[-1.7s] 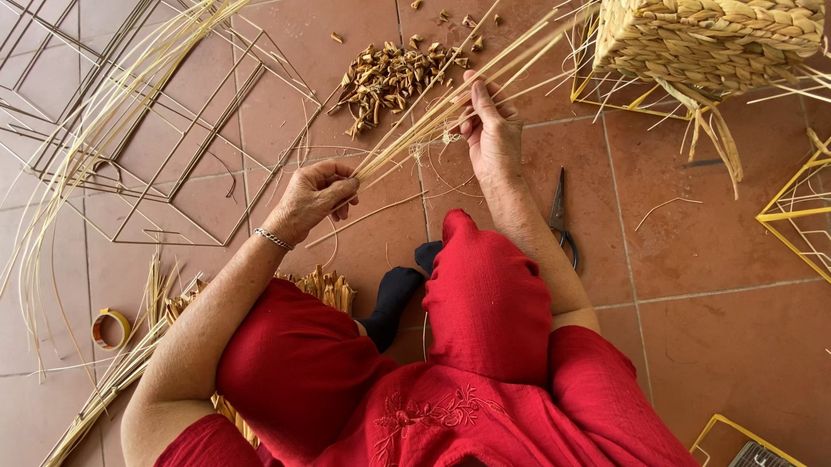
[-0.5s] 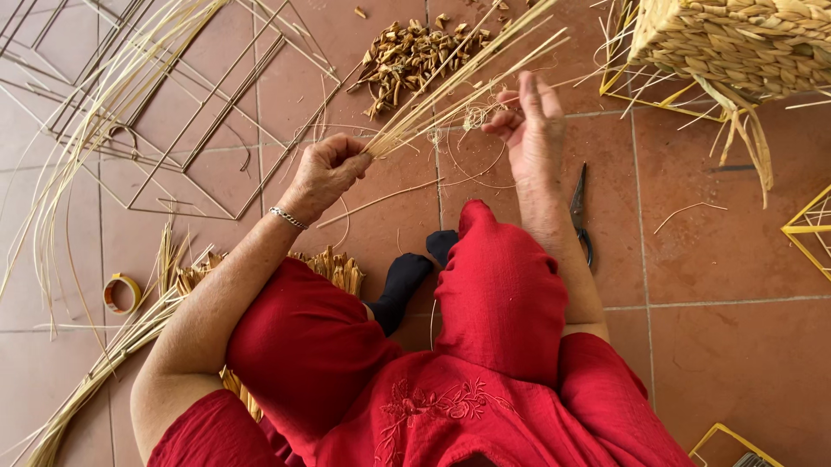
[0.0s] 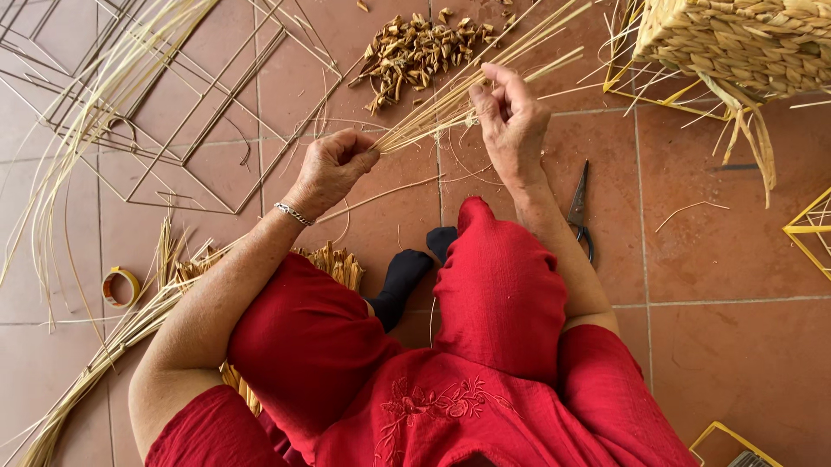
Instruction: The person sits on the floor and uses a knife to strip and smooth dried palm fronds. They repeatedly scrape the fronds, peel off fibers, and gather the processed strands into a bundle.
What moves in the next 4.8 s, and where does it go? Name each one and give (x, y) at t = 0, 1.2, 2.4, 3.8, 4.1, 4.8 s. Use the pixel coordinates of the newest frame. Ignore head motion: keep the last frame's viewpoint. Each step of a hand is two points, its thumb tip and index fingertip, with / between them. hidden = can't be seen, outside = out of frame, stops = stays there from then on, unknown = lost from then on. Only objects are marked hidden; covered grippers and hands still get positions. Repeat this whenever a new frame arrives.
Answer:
bundle of pale palm strips: (441, 106) (444, 83) (367, 100) (320, 109) (336, 108) (374, 91)
left hand: (376, 154)/(376, 152) (375, 147)/(378, 146) (368, 120)/(354, 86) (306, 106)/(319, 97) (325, 107)/(332, 94) (229, 89)/(253, 78)
right hand: (476, 88)/(485, 75) (494, 97)/(481, 73) (479, 44)/(474, 52) (440, 84)/(440, 82) (416, 125)/(411, 119) (438, 130)/(434, 139)

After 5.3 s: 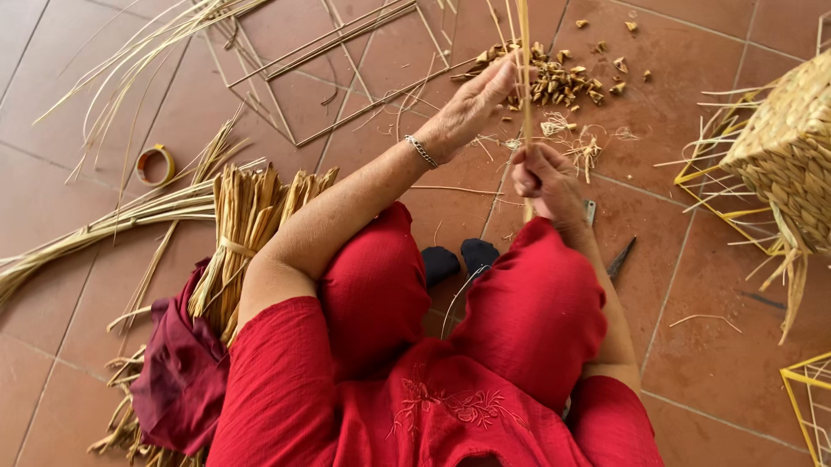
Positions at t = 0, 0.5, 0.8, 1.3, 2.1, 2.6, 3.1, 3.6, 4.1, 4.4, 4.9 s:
bundle of pale palm strips: (526, 91) (571, 69) (577, 82) (573, 90) (578, 96) (580, 98) (576, 99) (576, 100) (579, 99) (576, 97) (543, 82)
left hand: (505, 64)/(526, 44) (551, 87)/(550, 102) (534, 108)/(525, 121) (526, 118)/(518, 131) (524, 124)/(516, 139) (523, 125)/(515, 139) (522, 126)/(517, 138) (519, 126)/(520, 131) (517, 124)/(518, 132) (515, 122)/(516, 131) (503, 121)/(501, 118)
right hand: (537, 147)/(518, 160) (512, 140)/(507, 119) (668, 106)/(680, 94) (698, 81)/(737, 83) (701, 91)/(708, 86) (659, 85)/(657, 85) (653, 89)/(683, 68) (654, 92)/(655, 69) (650, 93)/(641, 95) (648, 104)/(640, 110) (643, 120)/(632, 124)

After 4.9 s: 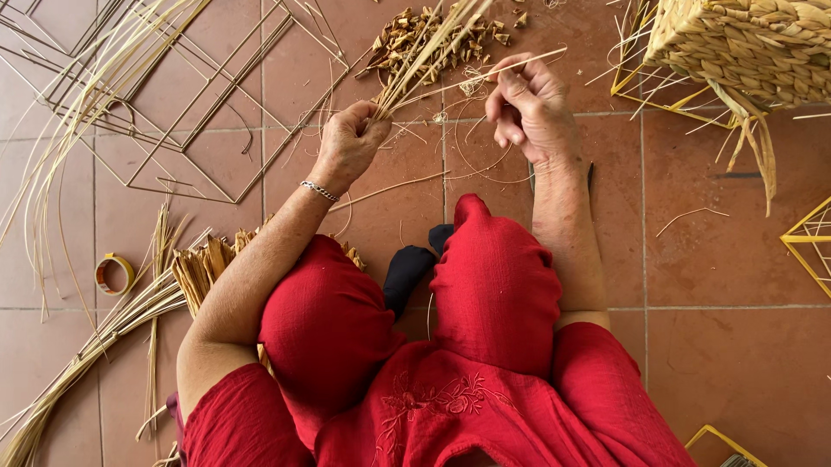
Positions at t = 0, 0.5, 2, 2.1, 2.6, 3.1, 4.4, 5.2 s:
bundle of pale palm strips: (409, 71) (383, 88) (381, 106) (384, 103) (390, 100) (398, 93) (401, 91) (398, 84)
wooden-handled knife: (536, 170) (536, 170) (536, 170) (536, 170) (541, 195) (552, 141) (545, 112) (538, 98)
left hand: (390, 124)/(388, 121) (388, 114)/(387, 122) (389, 120)/(386, 129) (390, 121)/(386, 129) (389, 123)/(388, 132) (395, 123)/(394, 134) (391, 130)/(392, 141) (389, 131)/(390, 140)
right hand: (508, 70)/(500, 77) (526, 72)/(518, 77) (540, 217)/(559, 205) (534, 215)/(554, 198) (537, 207)/(548, 201) (565, 121)/(523, 105) (550, 105)/(509, 73) (531, 115)/(520, 88)

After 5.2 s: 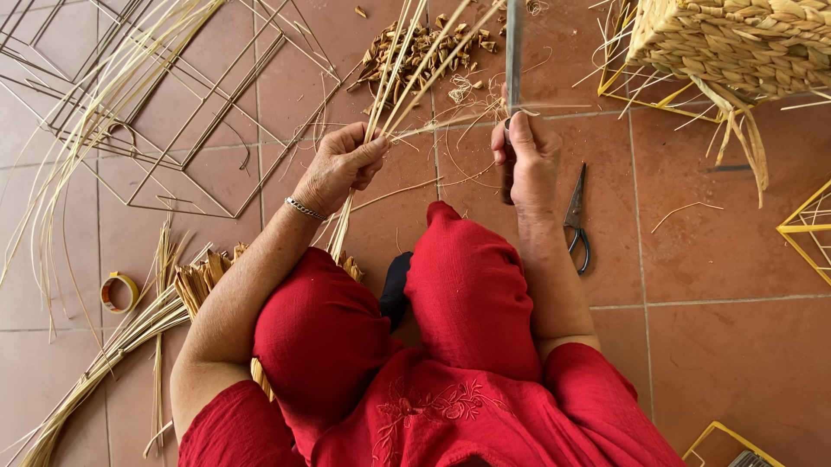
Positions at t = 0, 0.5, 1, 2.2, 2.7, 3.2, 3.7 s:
bundle of pale palm strips: (390, 93) (380, 98) (386, 106) (239, 237) (227, 233) (215, 229) (338, 146)
wooden-handled knife: (512, 101) (564, 115) (454, 117) (514, 189) (476, 182) stops
single loose palm strip: (385, 201) (385, 201) (385, 201) (385, 201) (385, 201) (385, 201) (379, 178)
left hand: (383, 140)/(384, 148) (379, 136)/(380, 143) (386, 143)/(386, 149) (337, 147)/(334, 154) unknown
right hand: (522, 117)/(510, 92) (576, 124)/(564, 87) (477, 141)/(486, 95) (528, 194)/(543, 177) (504, 185)/(504, 180) (422, 195)/(423, 191) (415, 171)/(415, 171)

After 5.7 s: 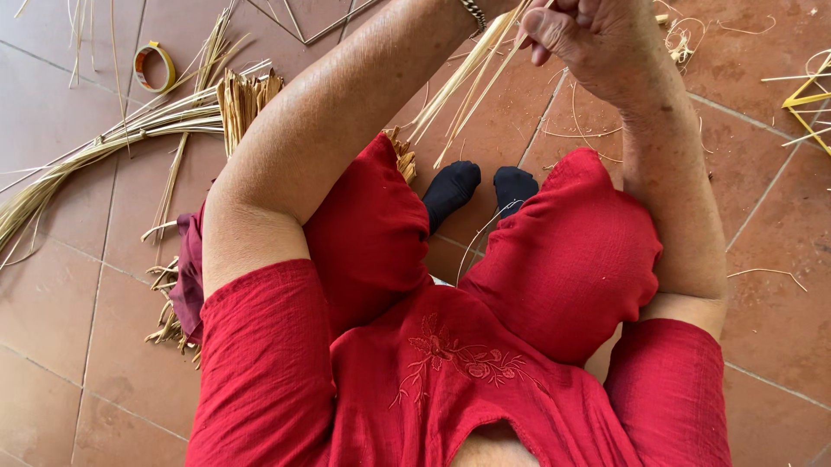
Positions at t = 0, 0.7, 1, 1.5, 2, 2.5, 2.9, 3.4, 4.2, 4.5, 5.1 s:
bundle of pale palm strips: (487, 52) (509, 80) (525, 79) (517, 90) (574, 48) (598, 40) (648, 30) (620, 19) (639, 26) (611, 37) (563, 9)
left hand: outside/(540, 13) (572, 37)/(555, 42) (570, 20)/(560, 21) (577, 18)/(564, 20) (522, 56)/(521, 74) (516, 59)/(512, 74) (534, 60)/(526, 70) outside/(540, 8) (515, 56)/(510, 75) (492, 53)/(487, 72) (544, 3)/(544, 3)
right hand: (532, 13)/(539, 32) (563, 23)/(552, 28) (552, 38)/(548, 43) (534, 56)/(529, 58) (612, 24)/(596, 26) (624, 24)/(607, 21) (579, 42)/(561, 43) (575, 27)/(559, 28) (622, 31)/(616, 10) (647, 21)/(633, 16) outside/(586, 3)

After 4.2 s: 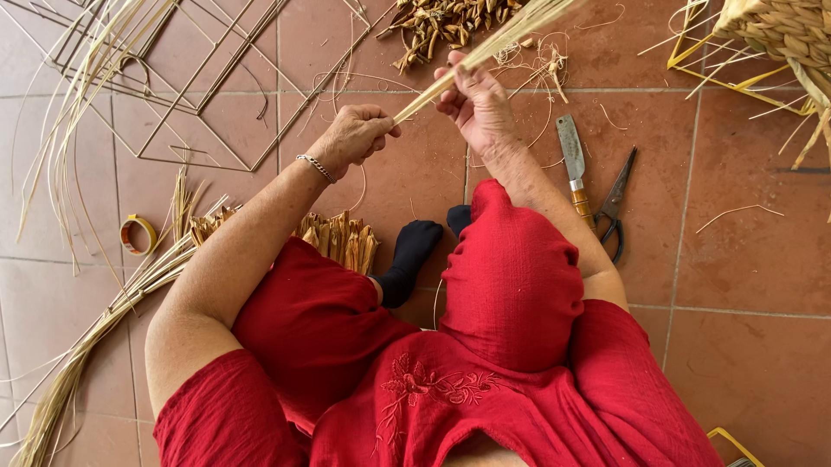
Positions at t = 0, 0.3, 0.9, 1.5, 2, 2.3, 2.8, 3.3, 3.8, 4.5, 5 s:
bundle of pale palm strips: (474, 61) (461, 75) (405, 75) (299, 93) (323, 42) (329, 48) (354, 61) (440, 90) (433, 73) (371, 161) (372, 156)
thin curved palm fiber: (364, 182) (364, 182) (364, 182) (364, 182) (353, 147) (405, 65) (486, 91) (428, 138) (431, 132) (435, 124) hidden
left hand: (391, 120)/(395, 134) (374, 124)/(378, 138) (391, 76)/(393, 75) (336, 42)/(328, 63) (317, 46)/(324, 50) (330, 47)/(333, 55) (347, 60)/(354, 69) (408, 118)/(414, 92) (415, 100)/(421, 103) (389, 64)/(388, 80) (399, 67)/(399, 82)
right hand: (463, 69)/(454, 56) (482, 53)/(472, 53) (426, 59)/(417, 65) (436, 113)/(441, 110) (445, 110)/(444, 111) (484, 133)/(484, 131) (510, 163)/(512, 163) (473, 175)/(470, 179) (529, 165)/(516, 172) (595, 230)/(620, 223) (612, 240)/(645, 212)

